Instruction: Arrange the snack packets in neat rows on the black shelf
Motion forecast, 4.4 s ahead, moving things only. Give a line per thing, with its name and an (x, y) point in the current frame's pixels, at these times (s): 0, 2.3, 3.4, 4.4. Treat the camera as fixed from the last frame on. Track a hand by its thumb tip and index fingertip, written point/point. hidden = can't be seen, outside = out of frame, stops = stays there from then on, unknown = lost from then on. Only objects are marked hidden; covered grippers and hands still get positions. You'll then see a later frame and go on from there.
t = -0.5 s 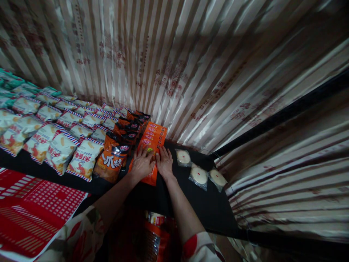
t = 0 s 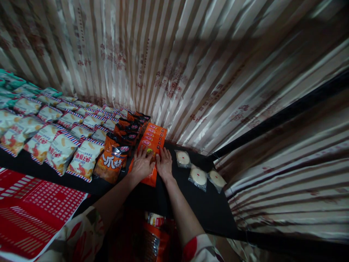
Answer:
orange snack stick packet: (153, 242) (142, 240) (139, 261) (155, 256)
right hand: (158, 155)/(160, 148) (149, 246)/(152, 229) (150, 260)/(147, 252) outside/(162, 248)

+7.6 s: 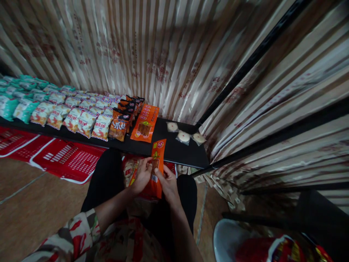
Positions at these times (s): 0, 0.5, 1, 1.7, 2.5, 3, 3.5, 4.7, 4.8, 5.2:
orange snack stick packet: (156, 169) (152, 168) (149, 166) (143, 165) (140, 155) (140, 150) (144, 142) (146, 133) stops
right hand: (156, 170)/(154, 164) (148, 170)/(150, 163) (145, 170)/(147, 161) (143, 167)/(141, 162) (149, 153)/(148, 154) (150, 147)/(153, 144) (151, 138)/(155, 135) (151, 131)/(154, 129) stops

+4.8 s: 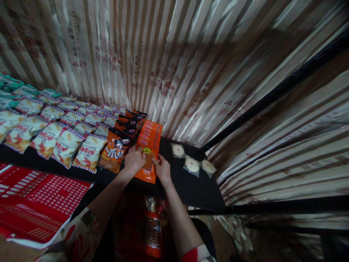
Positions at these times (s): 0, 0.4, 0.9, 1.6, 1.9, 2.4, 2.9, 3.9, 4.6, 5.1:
left hand: (142, 153)/(142, 147) (143, 153)/(142, 147) (145, 155)/(144, 148) (152, 159)/(152, 151) (151, 159)/(152, 151) (151, 157)/(151, 149) (150, 146)/(147, 138) (146, 141)/(144, 135) stops
right hand: (154, 159)/(156, 154) (154, 157)/(156, 152) (154, 158)/(156, 153) (155, 160)/(156, 153) (156, 160)/(157, 155) (158, 158)/(158, 153) (156, 154)/(158, 149) (157, 150)/(160, 146) stops

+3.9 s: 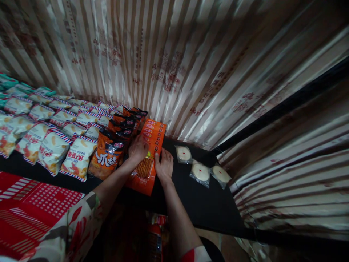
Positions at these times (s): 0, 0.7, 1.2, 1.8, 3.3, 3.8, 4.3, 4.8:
left hand: (146, 143)/(143, 136) (145, 142)/(144, 137) (144, 142)/(145, 138) (144, 143)/(145, 137) (153, 156)/(155, 148) (153, 156)/(155, 147) unknown
right hand: (158, 154)/(162, 149) (158, 154)/(162, 149) (158, 154)/(162, 149) (158, 154)/(162, 149) (157, 155)/(161, 149) (157, 155)/(161, 149) (160, 150)/(163, 146) (160, 144)/(163, 140)

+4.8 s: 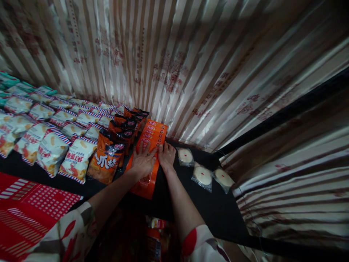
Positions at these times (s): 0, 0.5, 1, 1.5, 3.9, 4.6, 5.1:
right hand: (161, 145)/(165, 142) (161, 145)/(164, 141) (161, 145)/(165, 140) (161, 145)/(165, 139) (165, 137)/(163, 139) stops

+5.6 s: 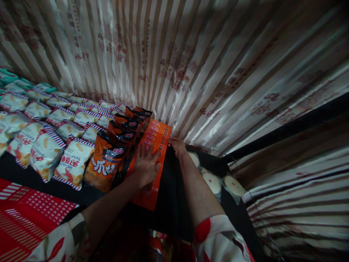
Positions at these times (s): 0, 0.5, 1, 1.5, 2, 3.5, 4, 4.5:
left hand: (159, 162)/(160, 152) (160, 163)/(160, 152) (160, 163)/(160, 152) (159, 159)/(160, 149) (161, 140)/(161, 139) (160, 138)/(160, 137) (163, 138)/(162, 137) (161, 179)/(163, 165)

